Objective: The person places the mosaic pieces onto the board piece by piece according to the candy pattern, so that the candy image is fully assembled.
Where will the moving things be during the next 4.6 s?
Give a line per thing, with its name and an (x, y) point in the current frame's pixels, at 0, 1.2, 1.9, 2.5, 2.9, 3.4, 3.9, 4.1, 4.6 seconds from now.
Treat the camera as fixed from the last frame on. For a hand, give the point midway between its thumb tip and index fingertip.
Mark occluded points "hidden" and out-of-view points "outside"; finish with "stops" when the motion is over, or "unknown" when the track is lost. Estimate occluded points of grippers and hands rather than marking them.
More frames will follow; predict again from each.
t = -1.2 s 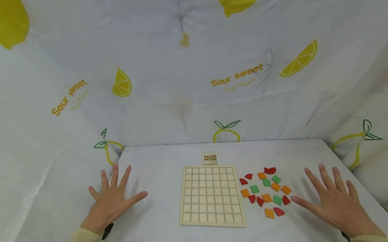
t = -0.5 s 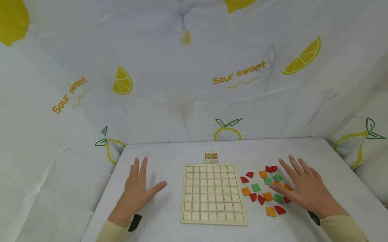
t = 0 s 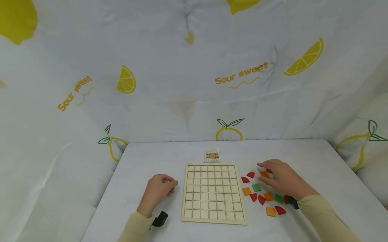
red quarter-circle tile: (251, 175) (251, 174) (243, 175) (236, 180) stops
left hand: (181, 183) (190, 192) stops
right hand: (263, 175) (256, 177) (248, 177) (241, 182) (240, 183) (239, 183) (239, 183) (240, 182) (283, 187)

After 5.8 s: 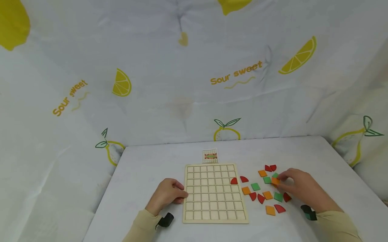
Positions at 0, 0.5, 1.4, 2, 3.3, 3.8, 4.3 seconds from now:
orange square tile: (275, 182) (244, 181) (236, 188) stops
right hand: (283, 185) (250, 185) (243, 190) (242, 190) (295, 201) stops

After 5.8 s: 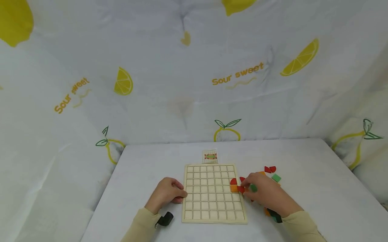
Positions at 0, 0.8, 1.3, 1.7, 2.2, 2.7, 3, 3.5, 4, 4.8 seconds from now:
red quarter-circle tile: (241, 190) (236, 195) stops
red quarter-circle tile: (242, 179) (242, 179) (242, 179) (242, 179) (242, 179) (242, 179) (242, 179) (243, 179) (241, 177) (226, 180)
right hand: (247, 194) (243, 200) (243, 200) (243, 199) (272, 179) (263, 180) (250, 180) (246, 182) (243, 180) (230, 184)

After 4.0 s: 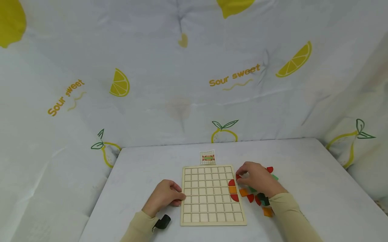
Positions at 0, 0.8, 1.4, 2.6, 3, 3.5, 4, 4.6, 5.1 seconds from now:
red quarter-circle tile: (239, 177) (224, 181) stops
green square tile: (275, 177) (275, 177) (275, 177) (275, 177) (275, 177) (274, 178) (273, 177) (274, 177) (244, 182)
right hand: (241, 180) (228, 185) (227, 184) (268, 183) (285, 180) (283, 180) (281, 180) (281, 180) (251, 186)

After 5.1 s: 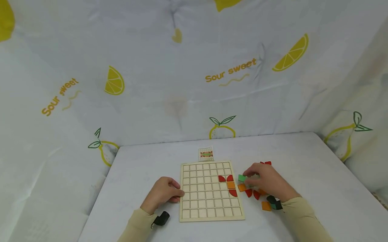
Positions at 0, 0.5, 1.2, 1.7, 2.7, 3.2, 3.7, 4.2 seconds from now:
green square tile: (242, 178) (226, 185) (223, 186) stops
right hand: (249, 181) (233, 187) (231, 188) (229, 188) (279, 190) (283, 198) (267, 197) (256, 195)

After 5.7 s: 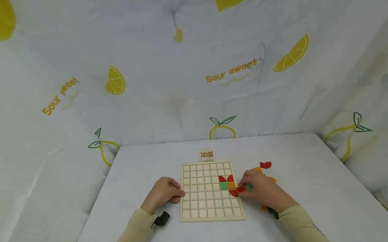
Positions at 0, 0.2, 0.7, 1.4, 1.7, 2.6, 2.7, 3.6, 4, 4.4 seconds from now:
red quarter-circle tile: (241, 190) (232, 190) (225, 193) stops
green square tile: (274, 192) (274, 192) (274, 192) (274, 192) (274, 192) (274, 192) (274, 192) (252, 181) (226, 179) (216, 184)
right hand: (243, 195) (235, 195) (229, 197) (231, 191) (243, 183) (280, 195) (279, 195) (258, 184) (232, 182) (222, 186)

